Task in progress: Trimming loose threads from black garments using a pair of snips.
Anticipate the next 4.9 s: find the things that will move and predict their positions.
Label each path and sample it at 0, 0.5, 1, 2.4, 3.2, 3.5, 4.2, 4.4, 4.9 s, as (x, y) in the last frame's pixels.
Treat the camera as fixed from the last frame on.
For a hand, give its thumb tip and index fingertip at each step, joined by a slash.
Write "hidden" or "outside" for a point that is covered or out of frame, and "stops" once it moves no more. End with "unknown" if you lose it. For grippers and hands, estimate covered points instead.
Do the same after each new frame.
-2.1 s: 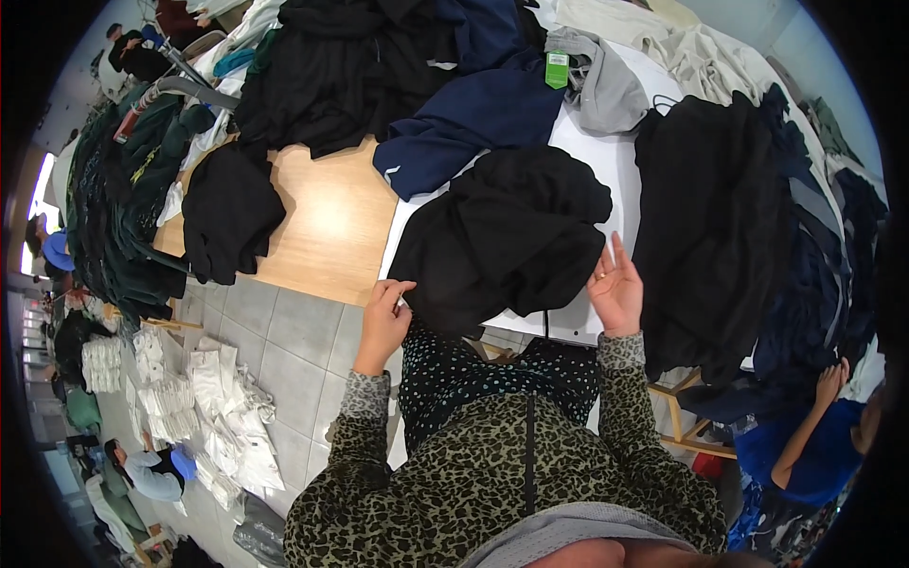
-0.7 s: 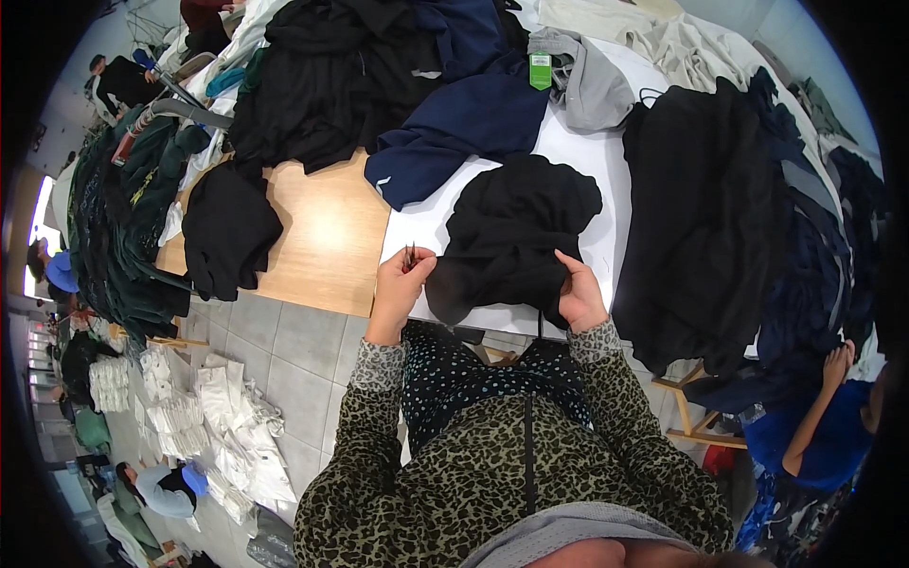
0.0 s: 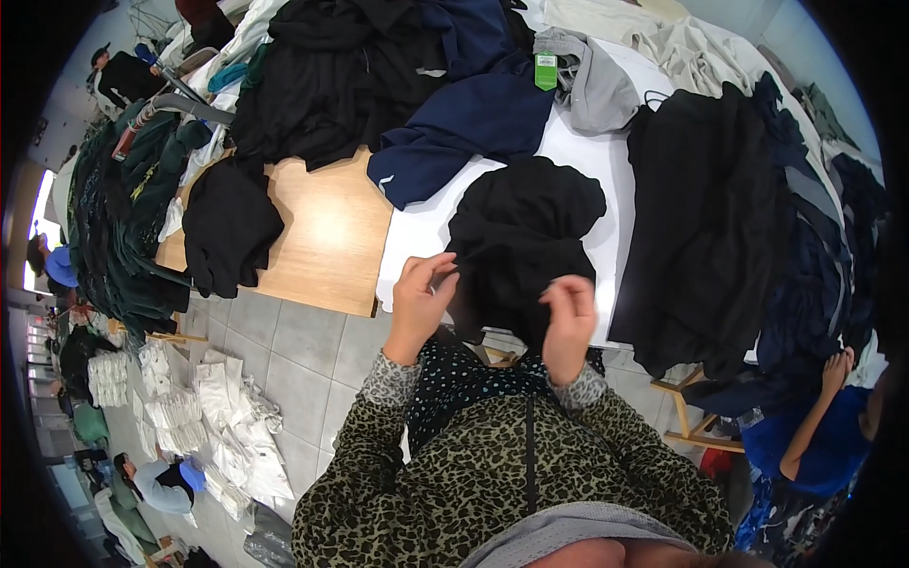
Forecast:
metal thread snips: (436, 280) (480, 327) (490, 317) hidden hidden hidden (481, 305) (499, 301) (512, 315)
left hand: (454, 276)/(451, 253) (479, 321)/(493, 295) (500, 308)/(499, 296) (484, 311)/(489, 303) (478, 310)/(481, 302) (478, 310)/(481, 303) (502, 308)/(492, 285) (511, 303)/(510, 292) (523, 298)/(525, 309)
right hand: (552, 285)/(548, 279) (548, 259)/(531, 270) (561, 267)/(537, 275) (570, 270)/(550, 268) (562, 281)/(558, 280) (560, 283)/(556, 279) (541, 283)/(554, 256) (533, 286)/(550, 258) (533, 293)/(551, 259)

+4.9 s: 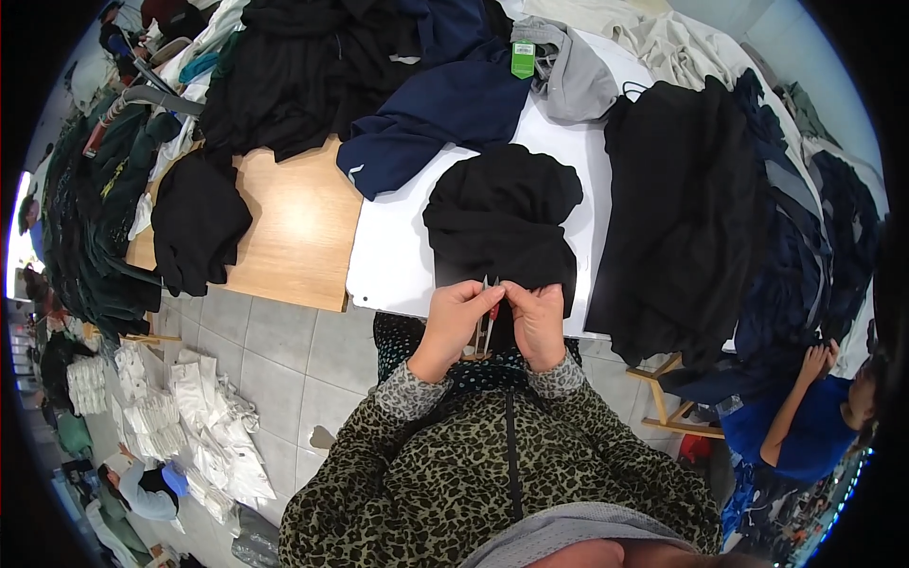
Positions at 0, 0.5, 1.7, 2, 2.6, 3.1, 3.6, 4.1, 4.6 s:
metal thread snips: (486, 308) (487, 308) (485, 309) (486, 309) (485, 309) (485, 310) (481, 305) (470, 296) hidden
left hand: (496, 290)/(499, 302) (498, 286)/(497, 304) (498, 287)/(494, 307) (499, 287)/(494, 305) (497, 287)/(492, 307) (498, 292)/(499, 301) (490, 285)/(492, 295) (492, 288)/(488, 275) (485, 280)/(483, 285)
right hand: (506, 285)/(525, 250) (509, 284)/(526, 250) (508, 286)/(526, 252) (509, 286)/(527, 252) (509, 284)/(527, 251) (511, 284)/(530, 249) (505, 289)/(524, 250) (505, 290)/(523, 254) (508, 293)/(522, 273)

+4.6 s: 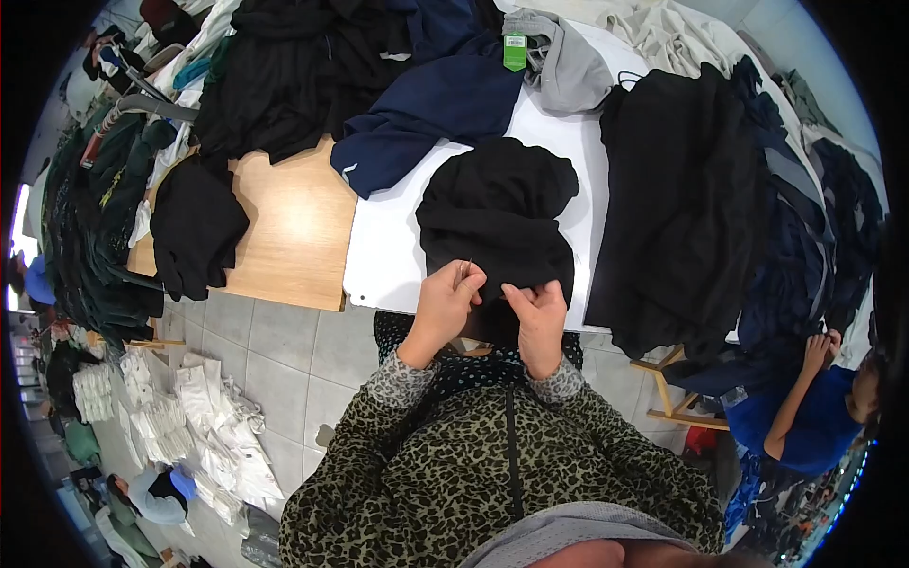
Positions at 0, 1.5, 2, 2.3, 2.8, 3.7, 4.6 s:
metal thread snips: hidden hidden (467, 286) (484, 293) (494, 289) hidden hidden
left hand: (481, 277)/(479, 281) (490, 292)/(485, 280) (483, 292)/(476, 265) (492, 307)/(481, 274) (498, 303)/(491, 274) (498, 303)/(489, 278) (489, 308)/(496, 291)
right hand: (504, 290)/(518, 268) (512, 277)/(508, 268) (514, 278)/(509, 276) (518, 274)/(513, 273) (513, 280)/(512, 275) (522, 278)/(526, 261) (534, 275)/(540, 256)

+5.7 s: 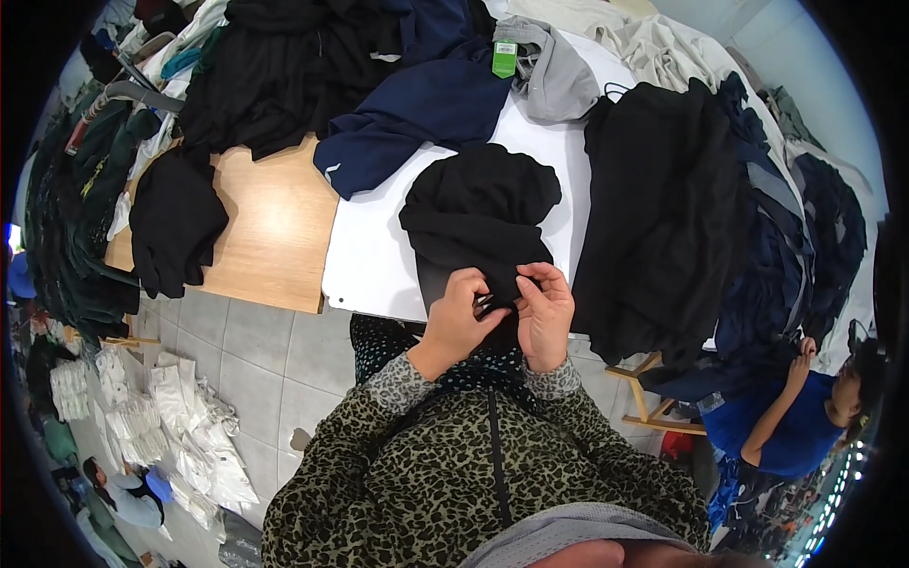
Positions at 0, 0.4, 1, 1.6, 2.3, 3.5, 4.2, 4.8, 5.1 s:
metal thread snips: (483, 304) hidden hidden hidden (436, 290) hidden (434, 291) (442, 272) (467, 293)
left hand: (501, 308)/(484, 285) (484, 305)/(484, 291) (485, 305)/(484, 295) (483, 306)/(481, 297) (458, 278)/(460, 284) (471, 295)/(470, 287) (459, 278)/(460, 284) (464, 272)/(460, 257) (463, 313)/(463, 277)
right hand: (523, 277)/(533, 264) (519, 279)/(532, 261) (511, 283)/(525, 258) (520, 289)/(531, 261) (506, 282)/(500, 265) (486, 277)/(477, 287) (484, 276)/(475, 287) (481, 280)/(474, 282) (492, 270)/(484, 276)

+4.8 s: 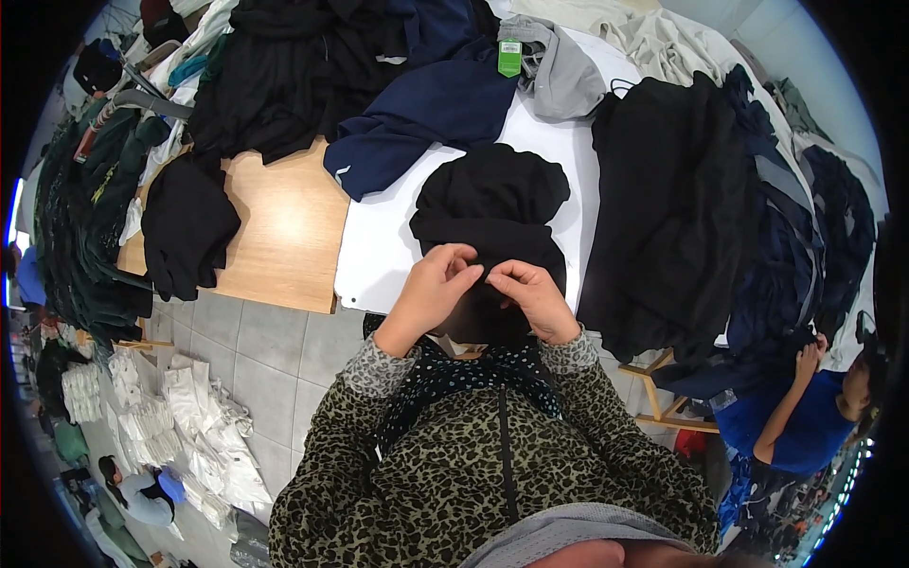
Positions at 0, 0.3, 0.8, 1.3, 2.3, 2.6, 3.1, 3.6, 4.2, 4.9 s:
metal thread snips: (453, 270) (478, 290) (485, 296) (486, 301) (452, 264) (452, 260) (454, 256) (417, 248) (428, 247) (444, 265)
left hand: (475, 270)/(471, 255) (474, 311)/(474, 275) (480, 316)/(473, 289) (478, 317)/(476, 293) (475, 273)/(474, 274) (474, 272)/(473, 274) (475, 273)/(473, 269) (445, 255)/(443, 250) (455, 256)/(453, 245) (449, 278)/(433, 253)
right hand: (492, 277)/(485, 280) (503, 268)/(495, 273) (498, 275)/(492, 281) (499, 277)/(492, 282) (514, 280)/(507, 263) (518, 279)/(507, 269) (483, 292)/(471, 255) (464, 299)/(458, 251) (464, 278)/(454, 273) (476, 252)/(456, 249)

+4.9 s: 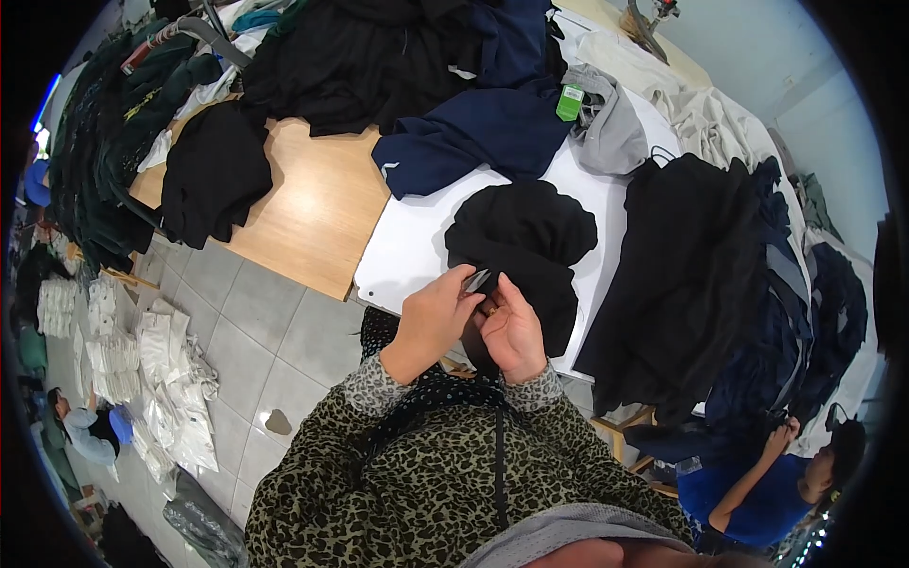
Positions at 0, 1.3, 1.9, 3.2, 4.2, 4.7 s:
metal thread snips: (474, 281) (481, 286) (451, 271) (381, 297) hidden hidden
left hand: (476, 296)/(468, 268) (484, 298)/(475, 271) (467, 285)/(456, 255) (391, 299)/(387, 291) (430, 328)/(431, 323) (434, 331)/(434, 323)
right hand: (507, 277)/(487, 269) (512, 283)/(492, 274) (516, 283)/(498, 278) (547, 337)/(544, 319) (471, 320)/(461, 323) (481, 325)/(478, 311)

